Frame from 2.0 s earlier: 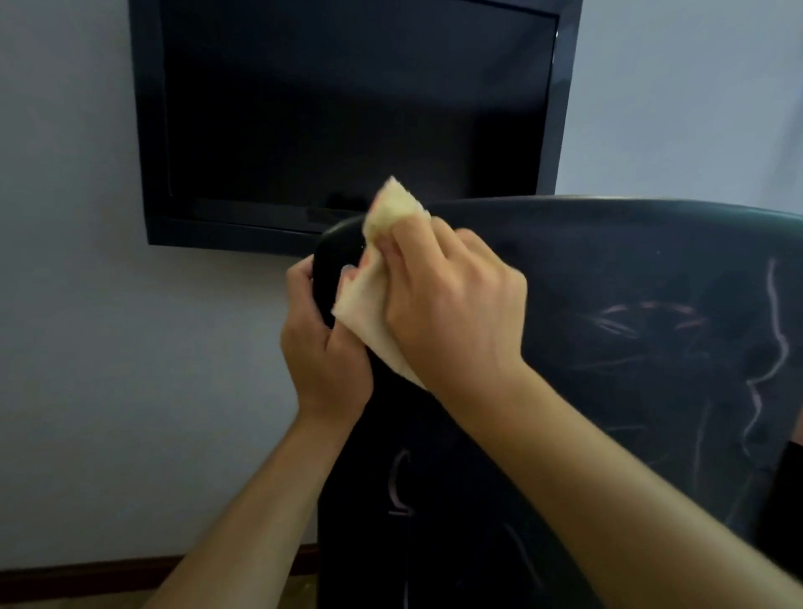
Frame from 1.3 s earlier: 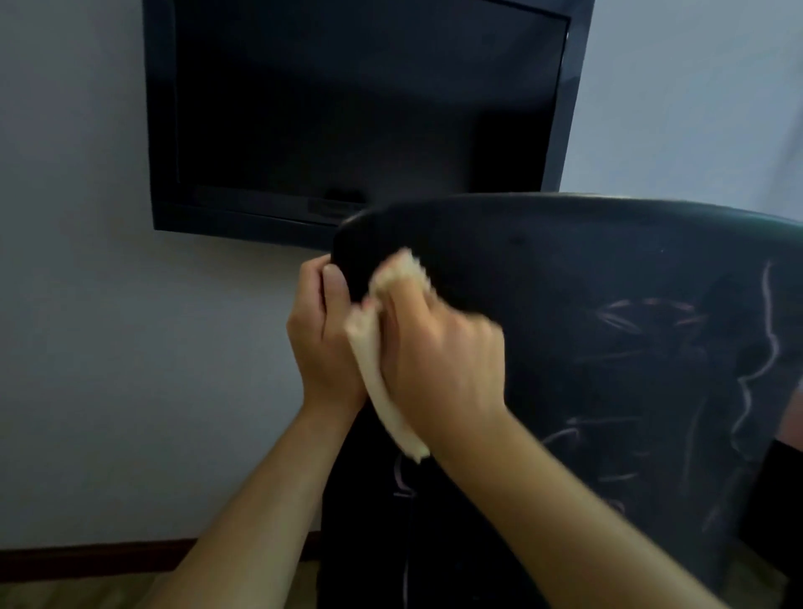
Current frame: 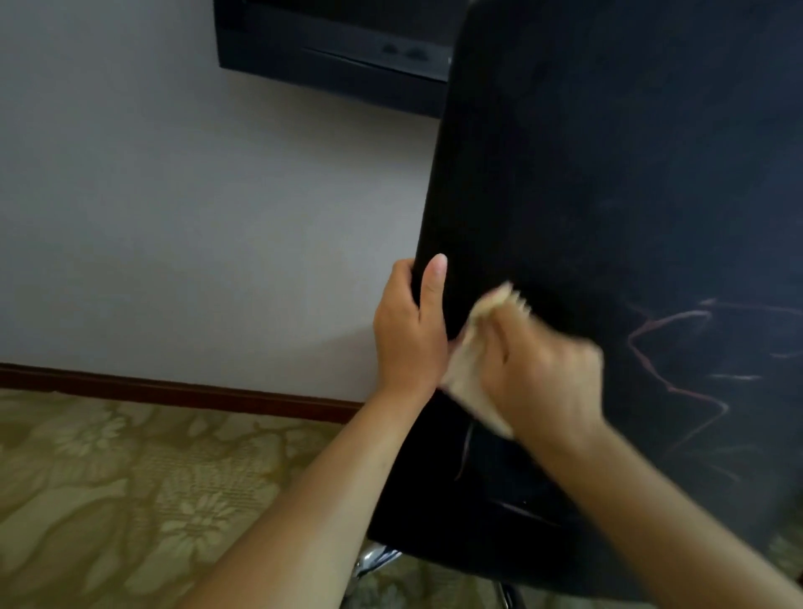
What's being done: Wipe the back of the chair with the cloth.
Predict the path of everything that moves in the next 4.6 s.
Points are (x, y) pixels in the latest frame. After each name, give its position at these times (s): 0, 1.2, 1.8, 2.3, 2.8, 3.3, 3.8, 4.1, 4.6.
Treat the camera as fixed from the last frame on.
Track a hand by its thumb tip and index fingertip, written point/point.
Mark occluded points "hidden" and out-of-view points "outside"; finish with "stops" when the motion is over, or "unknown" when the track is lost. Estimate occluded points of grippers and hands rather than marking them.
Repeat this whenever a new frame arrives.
pale yellow cloth with zigzag edges: (479, 358) (498, 298) (477, 379) (469, 417) (508, 440) (561, 536) (506, 507) (496, 602) (466, 540)
left hand: (437, 257)/(444, 281) (442, 261)/(449, 289) (439, 263)/(443, 293) (438, 266)/(440, 288) (474, 428)/(456, 390) (531, 482)/(529, 463) (487, 430)/(488, 438) (474, 474)/(456, 460) (429, 519)/(457, 447)
right hand: (496, 312)/(489, 314) (530, 246)/(529, 265) (511, 249)/(508, 267) (519, 336)/(518, 356) (502, 352)/(516, 378) (543, 402)/(551, 422) (541, 508)/(516, 533) (534, 577)/(536, 509) (500, 549)/(500, 478)

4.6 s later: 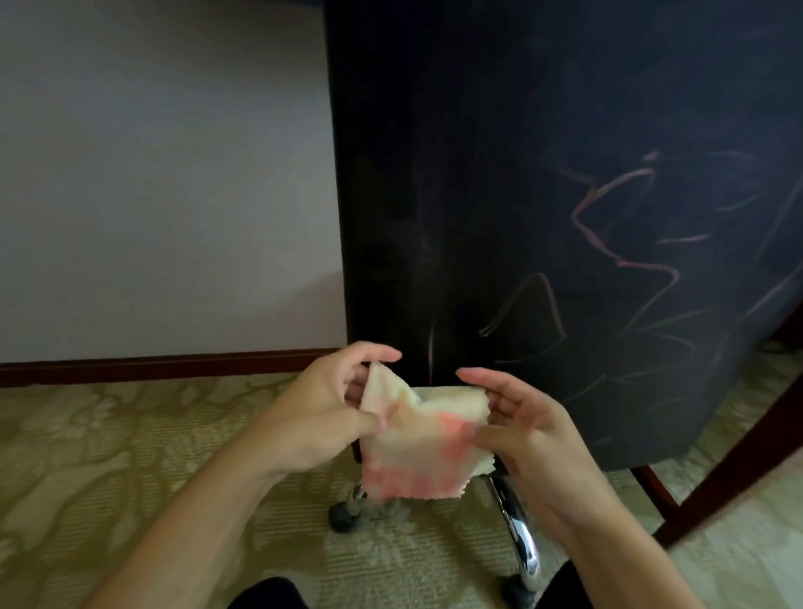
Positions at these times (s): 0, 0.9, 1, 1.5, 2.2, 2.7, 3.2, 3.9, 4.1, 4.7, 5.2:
pale yellow cloth with zigzag edges: (424, 437) (433, 388) (428, 385) (491, 268) (549, 151) (400, 195) (419, 251) (394, 275) (397, 424) (401, 431) (381, 321)
left hand: (388, 425)/(408, 355) (446, 290)/(446, 289) (455, 285)/(453, 282) (488, 284)/(474, 259) (327, 178)/(326, 164) (363, 254)/(372, 258) (355, 295)/(358, 301) (358, 309)/(361, 315) (359, 313)/(357, 312) (364, 311)/(360, 311) (376, 333)/(373, 326)
right hand: (459, 440)/(451, 376) (429, 364)/(425, 400) (416, 349)/(430, 377) (529, 251)/(480, 273) (522, 198)/(546, 164) (404, 192)/(427, 211) (430, 230)/(441, 253) (408, 251)/(414, 272) (409, 408)/(418, 419) (414, 427)/(421, 430) (397, 310)/(408, 316)

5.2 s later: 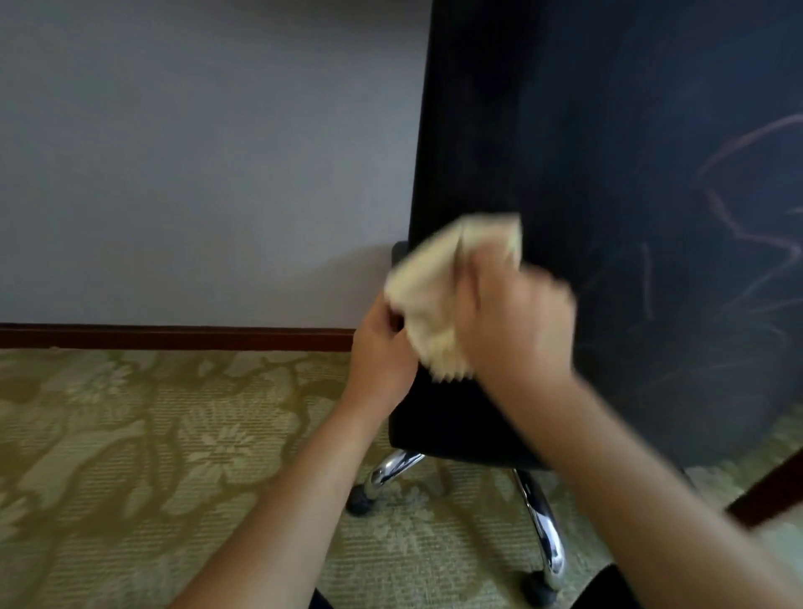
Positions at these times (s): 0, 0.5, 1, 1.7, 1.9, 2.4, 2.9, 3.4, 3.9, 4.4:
pale yellow cloth with zigzag edges: (445, 289) (478, 152) (491, 331) (632, 226) (518, 393) (545, 349) (610, 272) (679, 192) (657, 290) (566, 425)
left hand: (432, 305)/(428, 297) (441, 299)/(432, 296) (440, 301)/(431, 296) (515, 303)/(426, 272) (506, 306)/(423, 276) (501, 306)/(428, 277) (501, 312)/(429, 275) (539, 326)/(538, 261) (574, 343)/(609, 281) (553, 335)/(567, 287)
right hand: (465, 277)/(475, 285) (514, 106)/(518, 140) (514, 304)/(525, 333) (685, 200)/(672, 240) (538, 376)/(543, 401) (569, 334)/(569, 367) (656, 261)/(644, 294) (726, 165)/(737, 207) (686, 273)/(685, 306) (591, 407)/(590, 428)

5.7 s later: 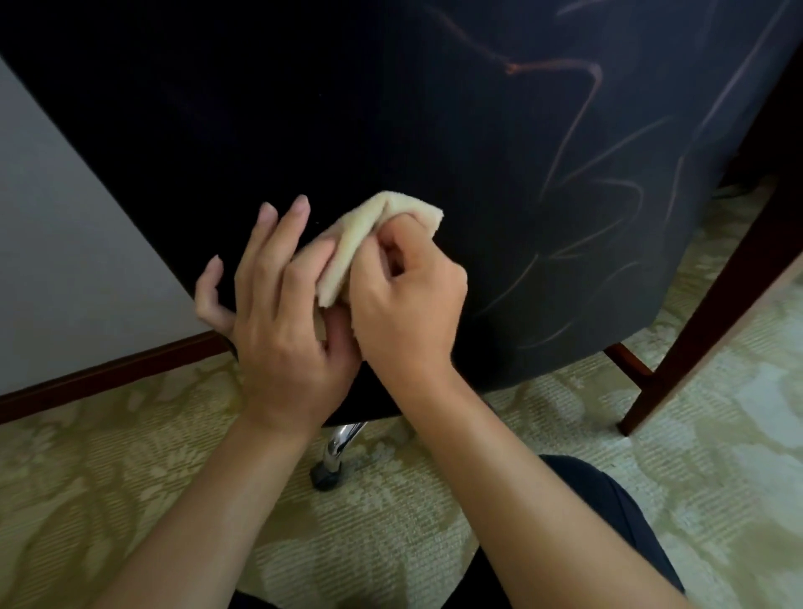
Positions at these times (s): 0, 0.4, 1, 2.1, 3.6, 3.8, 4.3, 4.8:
pale yellow cloth with zigzag edges: (366, 245) (386, 358) (470, 269) (525, 213) (588, 270) (576, 331) (579, 316) (620, 225)
left hand: (325, 272)/(326, 234) (326, 302)/(340, 259) (394, 297)/(426, 252) (468, 293)/(488, 222) (504, 288)/(534, 234) (549, 286)/(576, 253) (557, 277)/(591, 214) (569, 277)/(606, 216)
right hand: (372, 232)/(369, 267) (392, 344)/(393, 370) (493, 242)/(495, 270) (532, 205)/(540, 231) (614, 259)/(606, 265) (579, 330)/(574, 344) (603, 307)/(592, 312) (651, 214)/(634, 229)

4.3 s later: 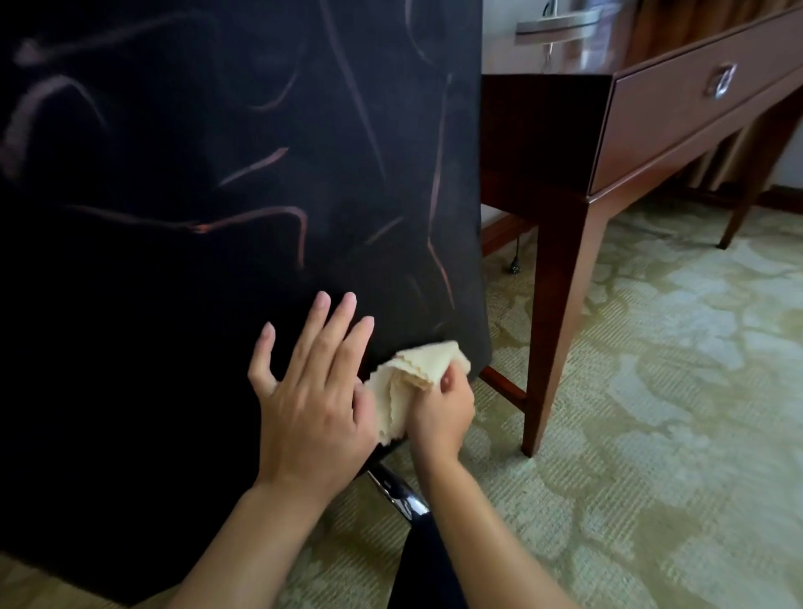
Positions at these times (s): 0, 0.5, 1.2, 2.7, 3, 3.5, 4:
pale yellow cloth with zigzag edges: (412, 383) (405, 303) (399, 399) (417, 285) (433, 299) (406, 221) (388, 280)
left hand: (347, 371)/(358, 309) (352, 371)/(365, 312) (326, 384)/(347, 340) (369, 348)/(387, 315) (351, 348)/(377, 321) (355, 346)/(383, 312) (330, 349)/(358, 323)
right hand: (430, 369)/(420, 376) (427, 289)/(417, 305) (421, 387)/(410, 394) (434, 271)/(421, 287) (458, 286)/(448, 298) (420, 190)/(415, 217) (397, 248)/(393, 275)

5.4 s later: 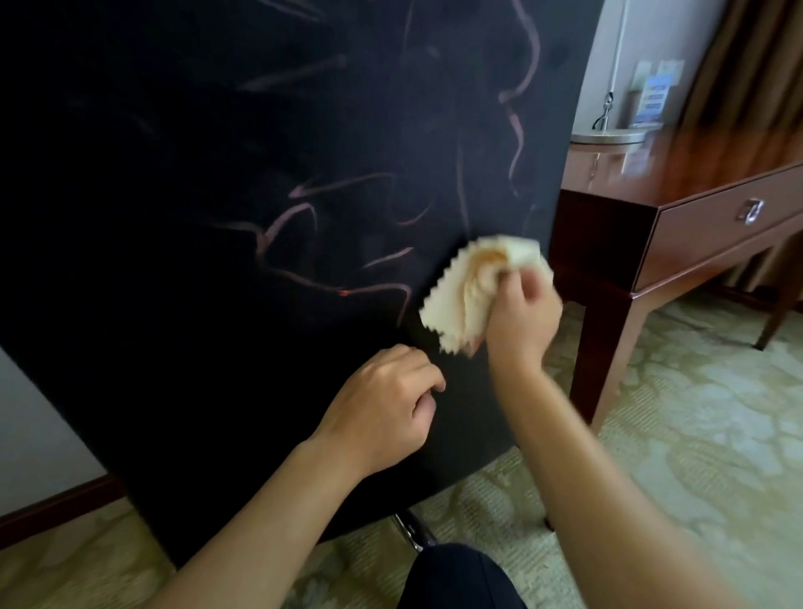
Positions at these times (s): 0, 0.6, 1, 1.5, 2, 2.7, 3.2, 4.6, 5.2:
pale yellow cloth with zigzag edges: (477, 291) (481, 296) (471, 355) (473, 446) (407, 319) (377, 400) (389, 355) (306, 393) (269, 410)
left hand: (423, 390)/(437, 389) (426, 389)/(438, 390) (427, 391)/(436, 395) (427, 388)/(440, 390) (389, 362)/(402, 372) (327, 367)/(342, 374) (300, 359)/(319, 366) (245, 353)/(257, 350) (185, 388)/(193, 365)
right hand: (509, 274)/(493, 289) (516, 274)/(498, 289) (495, 344)/(482, 354) (503, 438)/(487, 441) (419, 319)/(429, 349) (386, 371)/(393, 397) (420, 330)/(416, 355) (323, 352)/(333, 383) (286, 370)/(290, 402)

